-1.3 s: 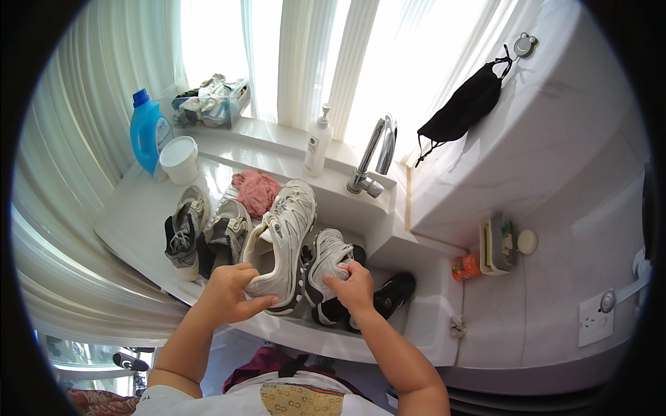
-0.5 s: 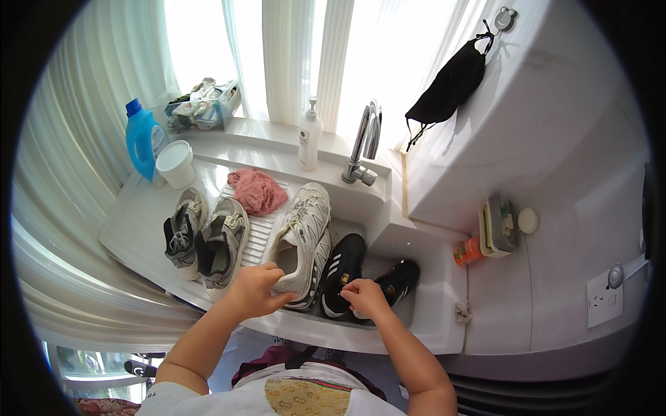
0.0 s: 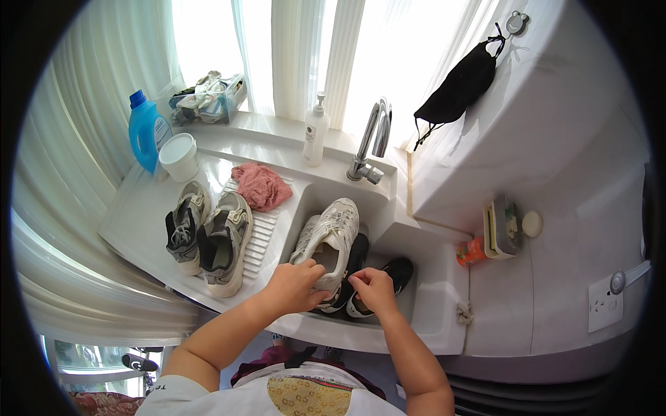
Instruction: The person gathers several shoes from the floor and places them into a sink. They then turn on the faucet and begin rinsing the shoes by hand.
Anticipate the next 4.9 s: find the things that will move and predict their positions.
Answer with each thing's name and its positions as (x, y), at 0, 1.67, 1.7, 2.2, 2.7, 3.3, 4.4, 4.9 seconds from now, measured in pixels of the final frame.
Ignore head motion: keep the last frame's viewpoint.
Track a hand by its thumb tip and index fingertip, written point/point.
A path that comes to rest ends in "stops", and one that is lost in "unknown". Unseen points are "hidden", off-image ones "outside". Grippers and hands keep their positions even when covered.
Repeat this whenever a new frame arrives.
white sneaker: (328, 244) (322, 228) (321, 224) (315, 226) (335, 237) (343, 241) (325, 237) (328, 238)
left hand: (326, 295)/(314, 279) (300, 265)/(298, 250) (296, 264)/(296, 249) (289, 276)/(290, 261) (301, 295)/(300, 289) (303, 294)/(303, 288) (301, 293)/(294, 279) (304, 296)/(296, 282)
right hand: (352, 277)/(354, 276) (342, 312)/(339, 298) (341, 313)/(339, 300) (357, 315)/(359, 312) (357, 278)/(360, 278) (354, 274)/(356, 271) (346, 291)/(349, 288) (409, 241)/(412, 241)

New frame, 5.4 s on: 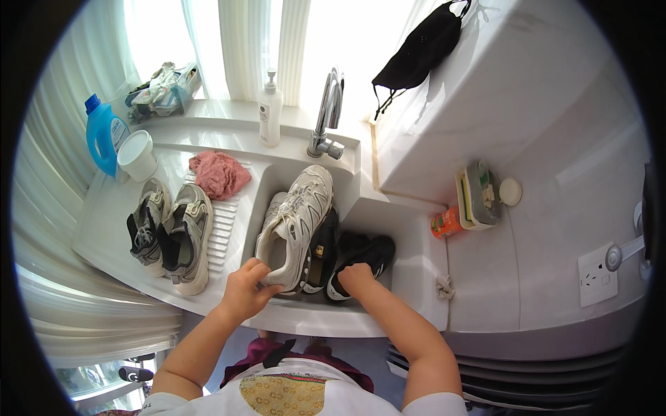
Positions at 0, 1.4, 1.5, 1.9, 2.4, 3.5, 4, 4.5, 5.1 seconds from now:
white sneaker: (296, 227) (288, 241) (289, 241) (290, 242) (293, 239) (266, 225) (259, 239) (271, 238) (288, 230)
left hand: (278, 290)/(268, 276) (277, 298)/(266, 284) (278, 298)/(266, 285) (278, 298)/(266, 284) (289, 295)/(283, 286) (234, 245)/(248, 228) (232, 265)/(243, 249) (253, 272)/(259, 253) (276, 274)/(268, 261)
right hand: (348, 281)/(349, 281) (358, 255)/(358, 245) (347, 274)/(350, 261) (349, 292)/(363, 292) (317, 268)/(320, 264) (329, 298)/(335, 292) (359, 286)/(360, 279) (306, 294)/(314, 280) (314, 292)/(323, 285)

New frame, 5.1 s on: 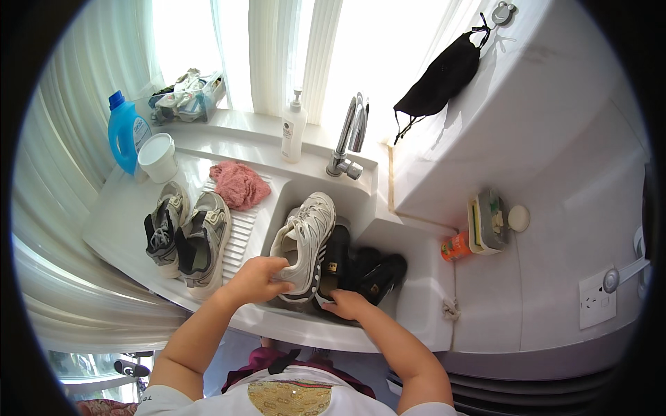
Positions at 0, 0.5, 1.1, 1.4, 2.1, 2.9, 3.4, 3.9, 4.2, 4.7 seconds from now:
white sneaker: (305, 244) (314, 250) (313, 250) (310, 248) (320, 257) (322, 267) (332, 262) (323, 263) stops
white sneaker: (299, 229) (299, 229) (299, 229) (299, 229) (299, 229) (299, 229) (299, 229) (286, 245) (276, 238) (258, 239)
black sneaker with white stripes: (334, 265) (341, 274) (338, 268) (338, 268) (338, 268) (368, 286) (374, 295) (364, 290) stops
black sneaker with white stripes: (379, 281) (379, 281) (373, 282) (369, 288) (398, 291) (397, 284) stops
white sock: hidden hidden hidden hidden hidden hidden (284, 262) (284, 262) (286, 266) (316, 200)
left hand: (290, 286)/(283, 273) (303, 280)/(294, 268) (300, 281)/(294, 269) (298, 281)/(295, 268) (306, 290)/(303, 275) (313, 300)/(298, 287) (332, 309)/(331, 298) (279, 285)/(278, 281) (283, 287)/(283, 288) (288, 286)/(288, 286)
right hand: (323, 306)/(332, 300) (337, 306)/(344, 297) (344, 317)/(353, 305) (357, 316)/(366, 305) (403, 311)/(411, 289) (374, 293)/(381, 292) (382, 305)/(386, 300) (336, 302)/(340, 297) (293, 276)/(295, 272) (338, 210)/(341, 207)

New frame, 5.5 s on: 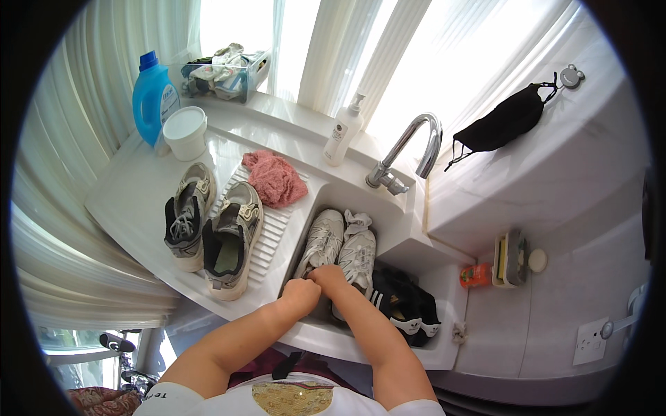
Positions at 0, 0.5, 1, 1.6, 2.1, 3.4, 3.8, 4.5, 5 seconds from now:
white sneaker: (321, 246) (322, 257) (322, 268) (320, 259) (327, 252) stops
white sock: (311, 274) (374, 212) (353, 220) stops
chrome faucet handle: (394, 185) (394, 185) (394, 185) (394, 185) (394, 185) (394, 185) (400, 186) (409, 189) (409, 189)
left hand: (311, 294)/(309, 296) (311, 295)/(310, 295) (312, 298)/(309, 295) (321, 293)/(319, 288) (323, 299)/(321, 296) (312, 305)/(310, 304) (348, 248)/(350, 248) (341, 240)/(349, 245) (367, 233)/(374, 242)
right hand: (314, 281)/(314, 279) (392, 212)/(390, 210) (351, 240)/(356, 236) (335, 243)/(338, 243) (335, 259)/(339, 254) (341, 258)/(347, 247) (397, 185)/(400, 183) (351, 244)/(343, 245) (371, 229)/(354, 232)

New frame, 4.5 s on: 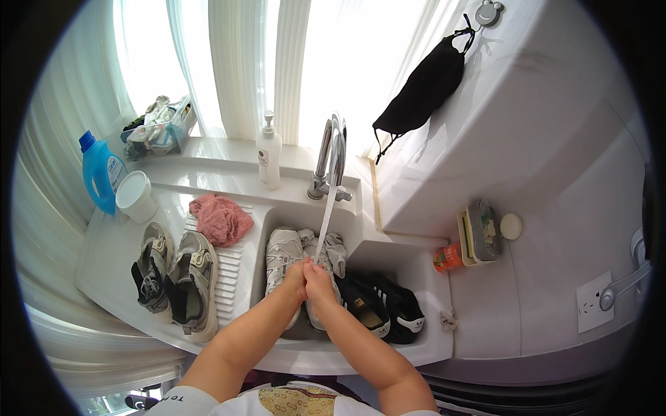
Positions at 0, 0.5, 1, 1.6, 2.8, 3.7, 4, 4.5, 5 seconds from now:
white sneaker: (324, 285) (324, 285) (324, 285) (324, 285) (324, 285) (318, 284) (318, 280) (319, 292) (339, 302)
white sneaker: (283, 268) (283, 268) (283, 268) (283, 268) (283, 268) (280, 283) (286, 277) (276, 271) (286, 283)
left hand: (303, 257)/(312, 260) (322, 245)/(332, 251) (299, 233)/(306, 237) (318, 244)/(322, 249) (312, 284)/(309, 261) (281, 273)/(280, 273) (278, 251)/(279, 252) (275, 252)/(276, 254) (283, 276)/(282, 277)
right hand: (309, 260)/(304, 263) (323, 241)/(310, 248) (305, 233)/(303, 239) (329, 250)/(324, 247) (349, 248)/(348, 248) (327, 324)/(332, 309) (317, 327)/(320, 321) (326, 324)/(337, 323) (355, 318)/(364, 314)

